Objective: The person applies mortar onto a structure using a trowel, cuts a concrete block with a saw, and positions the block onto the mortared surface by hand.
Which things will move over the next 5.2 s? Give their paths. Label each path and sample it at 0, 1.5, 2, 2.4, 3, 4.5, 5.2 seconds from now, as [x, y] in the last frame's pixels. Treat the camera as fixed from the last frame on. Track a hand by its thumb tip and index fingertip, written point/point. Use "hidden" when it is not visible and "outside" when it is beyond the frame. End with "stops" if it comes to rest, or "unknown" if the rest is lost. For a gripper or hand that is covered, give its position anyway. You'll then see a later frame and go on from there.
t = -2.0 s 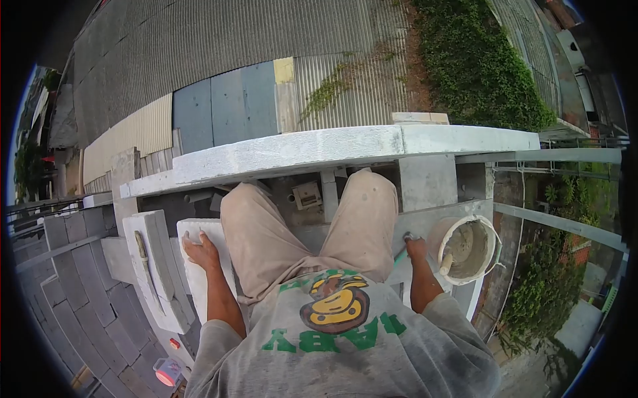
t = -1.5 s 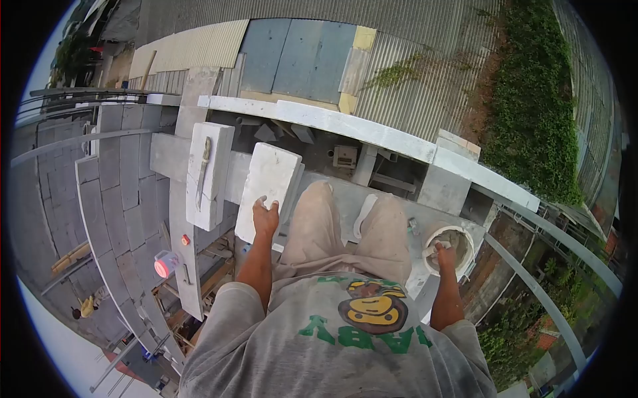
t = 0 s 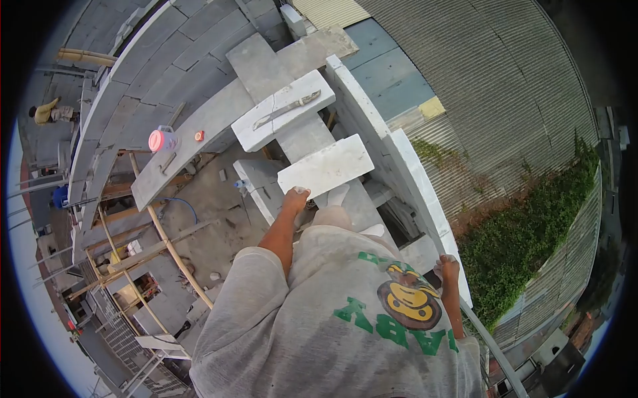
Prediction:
white mortar bucket: [400, 297] [400, 297] [400, 297] [400, 297] [387, 294] [411, 271] [398, 233]
left hand: [308, 191]/[304, 193] [308, 161]/[304, 163] [330, 153]/[326, 154] [387, 221]/[379, 213] [385, 234]/[379, 226] [300, 182]/[296, 183] [289, 173]/[285, 171]
right hand: [440, 255]/[439, 258] [396, 278]/[393, 283] [374, 292]/[371, 296] [386, 310]/[381, 312] [392, 314]/[393, 322] [432, 296]/[427, 299] [411, 245]/[407, 248]

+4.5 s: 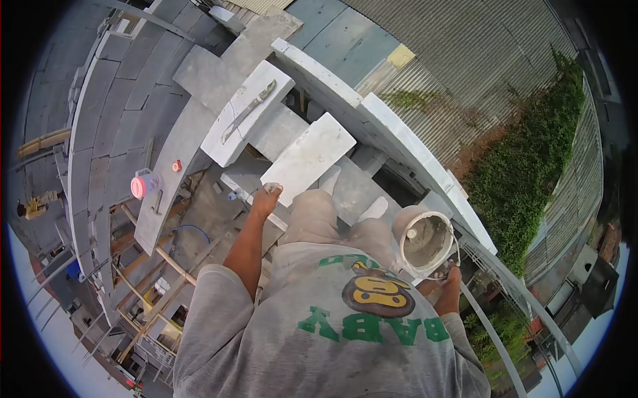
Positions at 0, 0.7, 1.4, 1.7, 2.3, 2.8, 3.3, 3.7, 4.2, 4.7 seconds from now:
white mortar bucket: [425, 239] [400, 204] [379, 209] [372, 206] [375, 202] stops
wooden-handled trowel: [416, 235] [416, 235] [416, 235] [416, 235] [416, 235] [358, 214] [369, 226] [351, 211] [354, 214] [349, 218]
left hand: [280, 188]/[277, 189] [263, 187]/[259, 184] [283, 154]/[274, 146] [282, 124]/[275, 120] [260, 156]/[255, 146] [267, 163]/[259, 154] [272, 168]/[263, 156] stops
right hand: [451, 260]/[447, 265] [417, 213]/[413, 218] [377, 220]/[374, 224] [373, 224]/[372, 227] [360, 211]/[363, 219] [355, 203]/[353, 211] [368, 221]/[366, 226] [354, 210]/[355, 211] [353, 211]/[358, 211] [350, 220]/[356, 220]

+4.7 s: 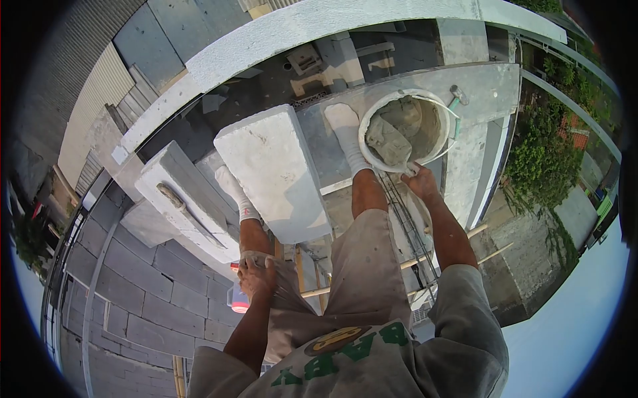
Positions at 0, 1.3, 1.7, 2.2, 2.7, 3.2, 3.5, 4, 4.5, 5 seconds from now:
wooden-handled trowel: [393, 147] [171, 227] [133, 210] [142, 166] [127, 151] [134, 143] [129, 171] [142, 149] [166, 119] [193, 103]
left hand: [269, 261]/[249, 258] [252, 267]/[242, 265] [244, 271]/[238, 268] [240, 273]/[237, 267] [241, 273]/[236, 267] [241, 272]/[236, 267] [241, 271]/[236, 268] [244, 271]/[237, 267] [251, 270]/[242, 266] [263, 267]/[250, 265]
right hand: [400, 177]/[406, 163] [261, 214]/[271, 200] [189, 196]/[197, 191] [187, 159]/[193, 149] [175, 132]/[166, 123] [184, 127]/[181, 114] [172, 163]/[180, 145] [185, 139]/[196, 127] [213, 110]/[227, 94] [235, 97]/[248, 80]

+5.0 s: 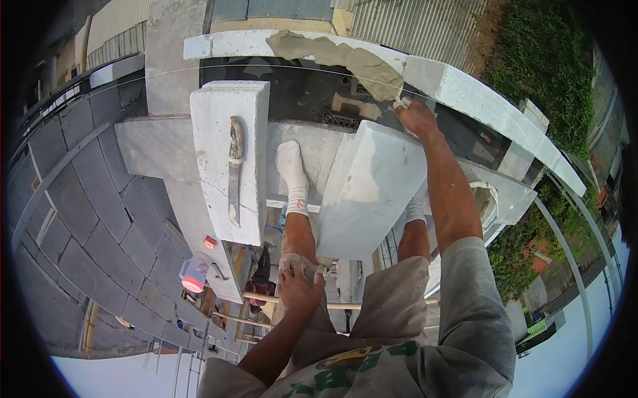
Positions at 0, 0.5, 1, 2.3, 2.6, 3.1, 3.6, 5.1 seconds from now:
wooden-handled trowel: [384, 82] [371, 75] [282, 66] [377, 77] [360, 73] [341, 112] [293, 110] [325, 102]
left hand: [320, 274]/[297, 265] [317, 275]/[296, 265] [296, 274]/[281, 264] [298, 270]/[282, 261] [292, 270]/[279, 262] [286, 271]/[273, 264] [284, 271]/[273, 262] [293, 271]/[279, 262]
right hand: [395, 104]/[405, 97] [385, 106]/[398, 99] [285, 85]/[287, 96] [377, 102]/[387, 112] [347, 87]/[333, 98] [332, 129]/[325, 139] [290, 134]/[306, 134] [332, 118]/[328, 136]

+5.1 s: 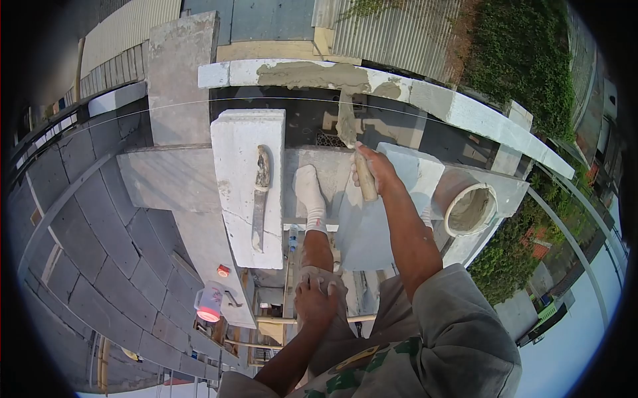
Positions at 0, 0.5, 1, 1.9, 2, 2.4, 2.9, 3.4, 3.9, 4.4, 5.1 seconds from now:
wooden-handled trowel: [349, 129] [377, 114] [373, 112] [376, 115] [379, 112] [392, 102] [391, 98] [365, 118] [362, 112] [377, 102] [318, 126]
left hand: [333, 286]/[316, 280] [331, 286]/[316, 280] [327, 288]/[314, 282] [326, 286]/[313, 281] [325, 286]/[312, 281] [314, 290]/[302, 283] [318, 283]/[301, 273] [319, 289]/[307, 280] [324, 289]/[314, 283] stops
right hand: [357, 144]/[353, 160] [363, 133]/[359, 139] [358, 128]/[352, 134] [348, 140]/[357, 144] [347, 136]/[361, 138] [360, 109]/[383, 119] [358, 95]/[363, 92] [331, 122]/[335, 123] [343, 139]/[346, 145] [356, 125]/[357, 132] [310, 156]/[312, 159]

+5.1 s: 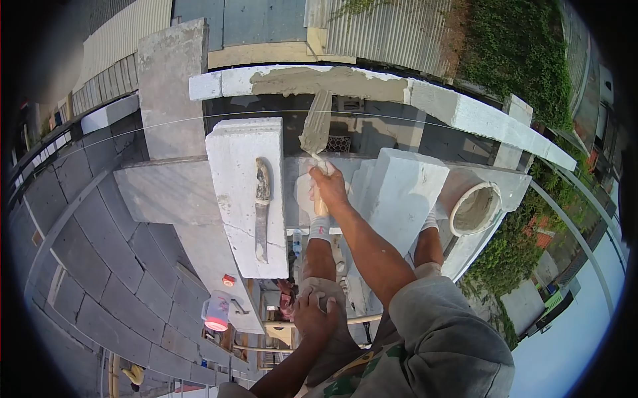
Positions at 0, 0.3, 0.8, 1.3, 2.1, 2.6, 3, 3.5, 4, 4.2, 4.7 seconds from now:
wooden-handled trowel: [317, 134] [354, 139] [293, 136] [278, 116] [307, 109] [316, 129] [323, 133] [464, 225] [480, 202] [473, 198] [472, 214]
left hand: [332, 302]/[321, 296] [332, 302]/[321, 296] [331, 302]/[320, 295] [330, 302]/[320, 297] [335, 302]/[324, 295] [346, 302]/[331, 296] [350, 301]/[334, 294] [362, 296]/[339, 288] [371, 289]/[349, 285] [373, 288]/[351, 283] [374, 285]/[351, 280]
right hand: [311, 167]/[313, 169] [346, 152]/[338, 159] [289, 161]/[285, 170] [289, 154]/[301, 148] [315, 146]/[332, 137] [326, 158]/[333, 148] [331, 163]/[334, 163] [463, 265]/[471, 251] [474, 213]/[473, 211] [469, 210]/[467, 207] [467, 246]/[472, 240]

